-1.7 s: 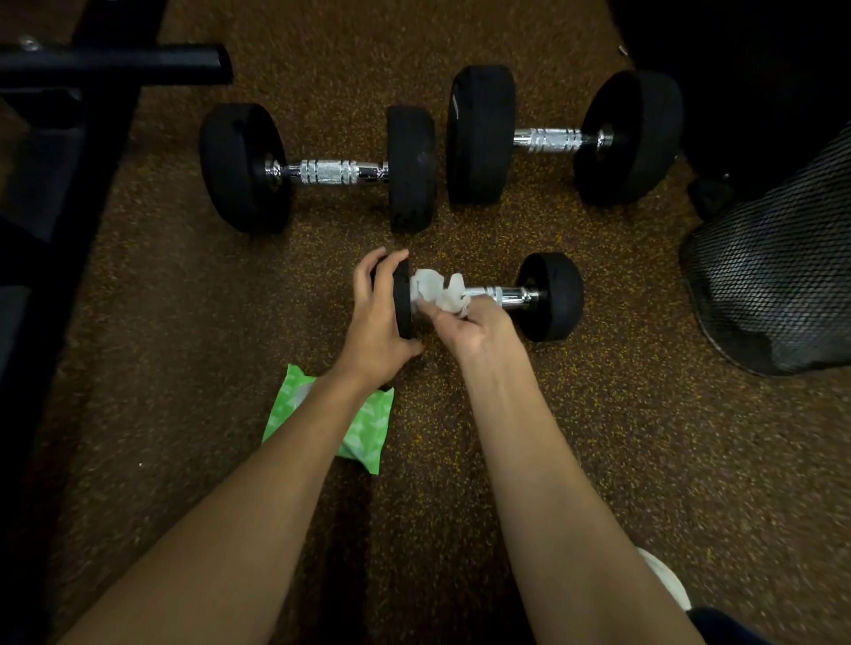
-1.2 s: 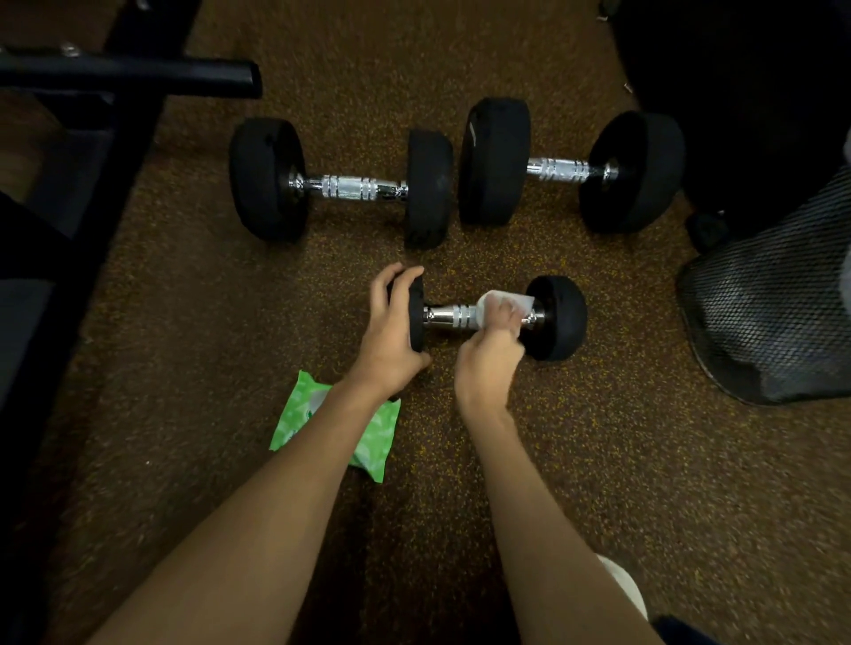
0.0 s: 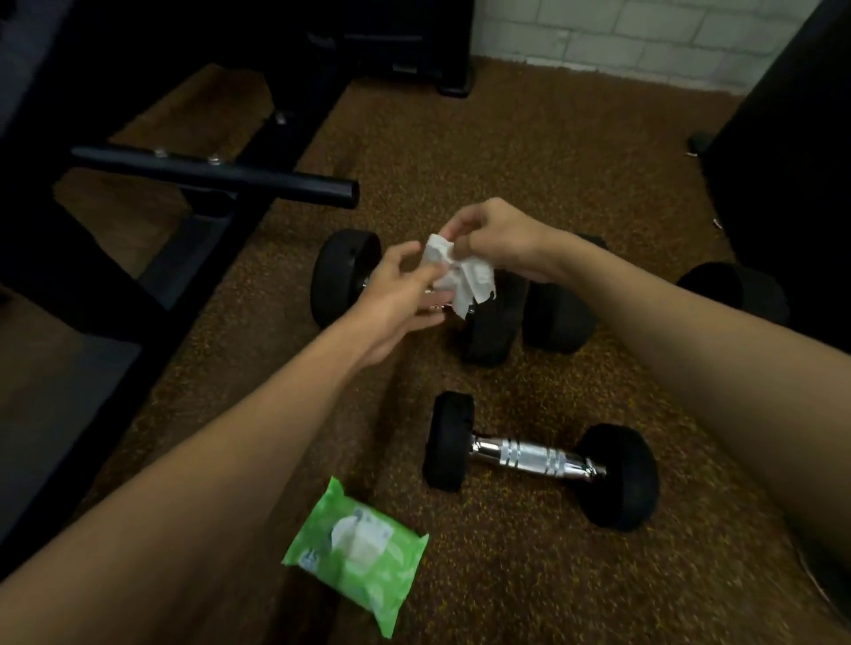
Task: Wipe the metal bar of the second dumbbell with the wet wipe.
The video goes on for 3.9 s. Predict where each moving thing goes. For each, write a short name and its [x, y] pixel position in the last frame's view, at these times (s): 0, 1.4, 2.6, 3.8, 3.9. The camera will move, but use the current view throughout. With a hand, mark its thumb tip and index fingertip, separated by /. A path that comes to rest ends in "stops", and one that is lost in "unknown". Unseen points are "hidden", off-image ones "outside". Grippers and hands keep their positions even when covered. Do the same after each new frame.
white wet wipe: [460, 275] [440, 263] hidden [461, 295] [462, 297]
left hand: [447, 266]/[426, 244] [445, 277]/[435, 253] [466, 295]/[459, 293] [468, 290]/[456, 300] [464, 295]/[464, 300]
right hand: [452, 250]/[437, 247] [476, 253]/[474, 251] [475, 261]/[473, 256] stops

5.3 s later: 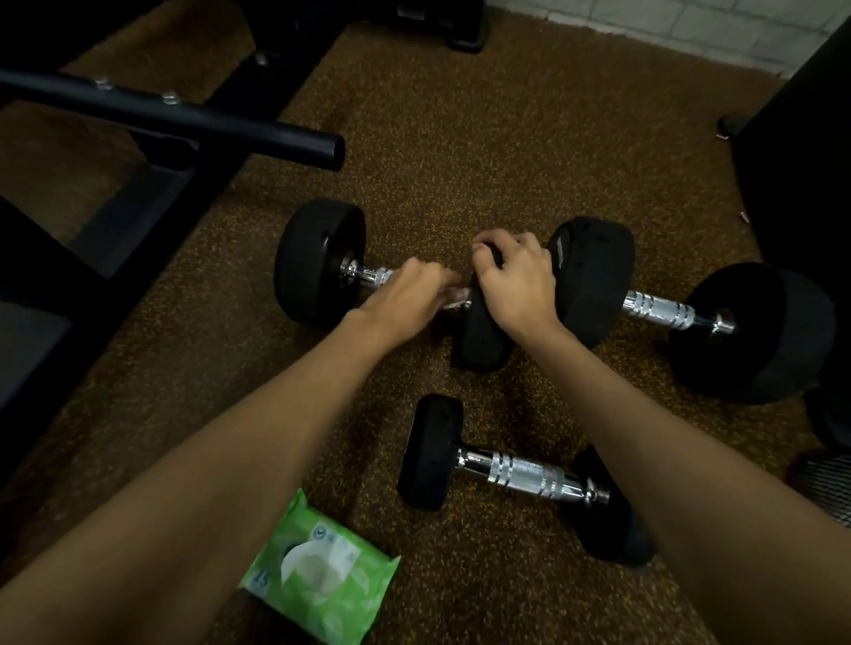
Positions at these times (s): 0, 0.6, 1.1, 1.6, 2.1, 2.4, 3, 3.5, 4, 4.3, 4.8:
white wet wipe: [455, 295] [449, 295] [459, 295] [429, 331] [440, 327] [444, 323] [441, 349] [452, 313] [455, 309] [445, 326] [441, 322]
left hand: [464, 294]/[465, 285] [453, 309]/[462, 281] [443, 298]/[470, 279] [413, 336]/[431, 310] [432, 331]/[447, 306] [437, 320]/[455, 299] [432, 343]/[451, 314] [433, 307]/[458, 262] [434, 314]/[452, 285] [455, 284]/[461, 264] [460, 307]/[454, 291]

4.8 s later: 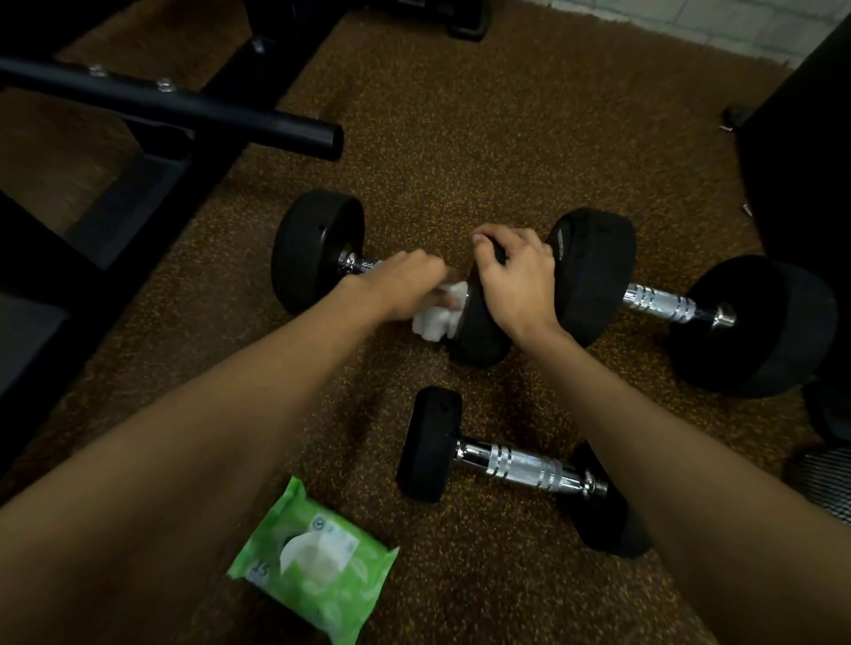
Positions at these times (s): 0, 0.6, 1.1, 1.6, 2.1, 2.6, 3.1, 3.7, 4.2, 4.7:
white wet wipe: [440, 314] [446, 304] [440, 274] [424, 330] [394, 207] [413, 251] [409, 271] [401, 254] [396, 265] [401, 257]
left hand: [459, 299]/[453, 283] [461, 283]/[453, 282] [414, 326]/[443, 296] [407, 336]/[429, 301] [384, 171]/[394, 188] [342, 219]/[327, 183] stops
right hand: [482, 235]/[474, 227] [481, 235]/[473, 227] [481, 235]/[474, 228] [482, 234]/[473, 229] [378, 207]/[381, 185] [428, 251]/[428, 235] [416, 263]/[400, 265] [400, 257]/[395, 255] [395, 269]/[392, 262] [416, 253]/[397, 255]

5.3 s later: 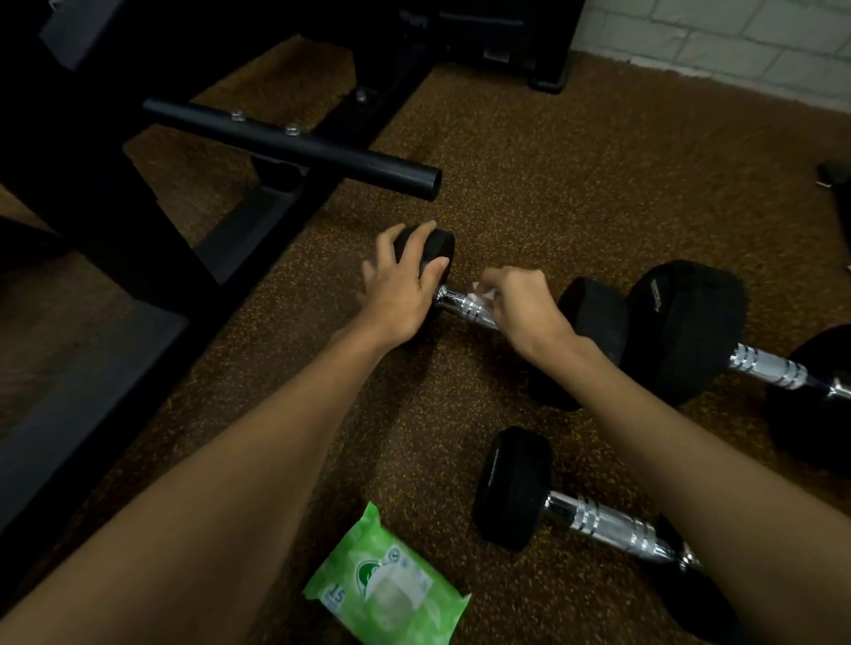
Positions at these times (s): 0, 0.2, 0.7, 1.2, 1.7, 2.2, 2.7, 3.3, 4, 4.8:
white wet wipe: [483, 293] [480, 300] [479, 296] [478, 293] [478, 289] [476, 283] [462, 277] [458, 287] [473, 290] [452, 294]
right hand: [495, 296]/[480, 292] [491, 314]/[473, 307] [472, 332]/[458, 323] [485, 338]/[471, 317] [478, 290]/[470, 302] [474, 285]/[461, 290] [466, 278]/[450, 286] [466, 287]/[450, 288] [490, 291]/[464, 287] [455, 292]/[440, 292]

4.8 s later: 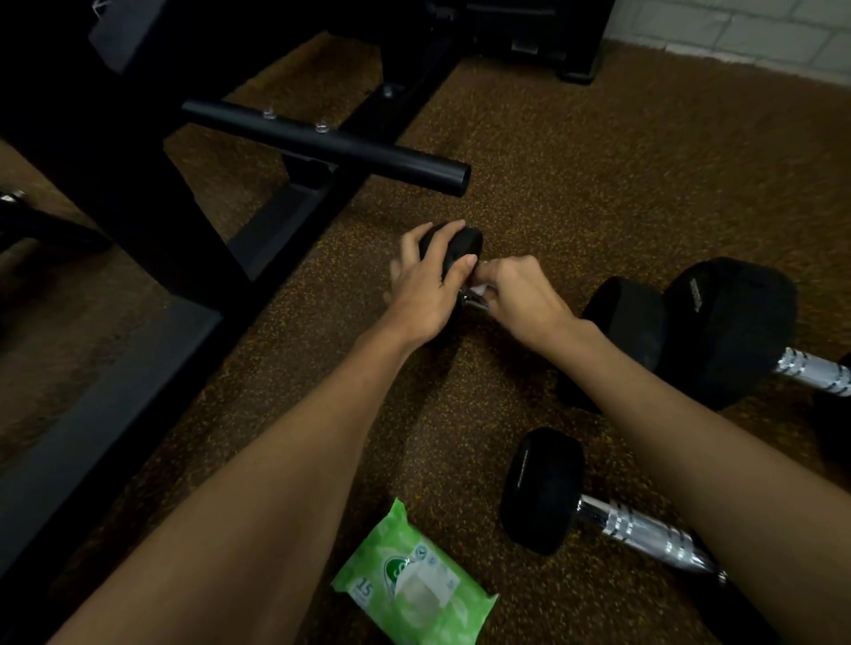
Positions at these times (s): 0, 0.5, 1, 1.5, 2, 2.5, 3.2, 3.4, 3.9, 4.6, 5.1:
white wet wipe: [480, 291] [477, 283] [478, 286] [474, 305] [479, 293] [472, 325] [478, 317] [484, 303] [469, 293] [478, 287] [501, 317]
right hand: [484, 289]/[468, 289] [484, 301]/[469, 294] [488, 308]/[473, 291] [473, 284]/[476, 287] [491, 332]/[482, 321] [481, 330]/[471, 309] [484, 323]/[475, 308] [486, 311]/[471, 297] [476, 299]/[472, 282] [486, 304]/[467, 277] [510, 338]/[495, 325]

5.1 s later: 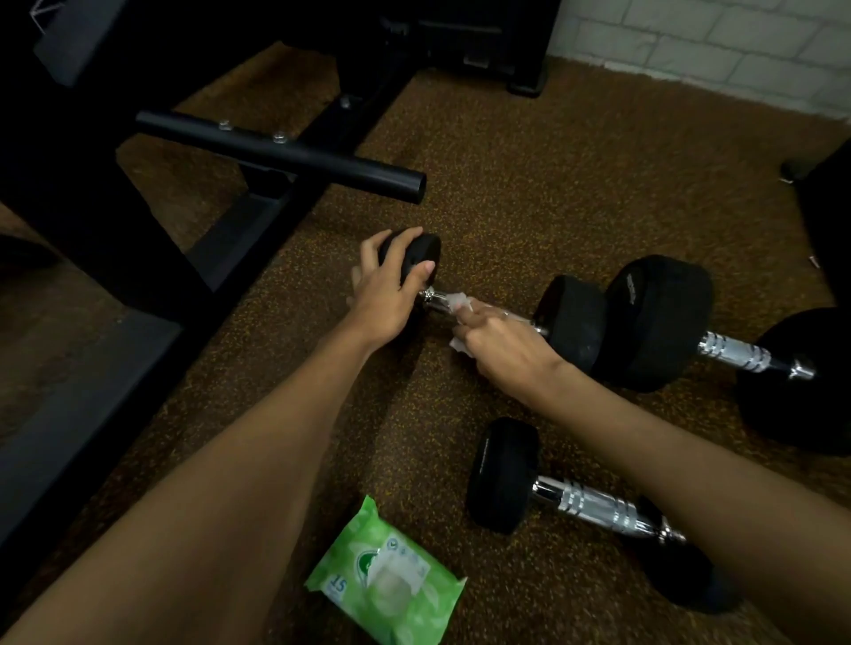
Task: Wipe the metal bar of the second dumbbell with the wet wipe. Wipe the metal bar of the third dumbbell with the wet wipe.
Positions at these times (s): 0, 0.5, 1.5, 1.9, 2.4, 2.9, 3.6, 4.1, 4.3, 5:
white wet wipe: [459, 317] [627, 245] [789, 296] [796, 310] [794, 332] [772, 346] [764, 350] [803, 358] [790, 350] [803, 366]
left hand: [428, 260]/[420, 229] [494, 228]/[486, 190] [802, 294]/[778, 281] [801, 310]/[806, 289] [807, 329]/[791, 335] [780, 345]/[756, 355] [766, 341]/[741, 340] [789, 355]/[798, 369] [784, 345]/[766, 345] [764, 371]/[791, 347]
right hand: [468, 335]/[454, 324] [626, 232]/[623, 231] outside outside stops

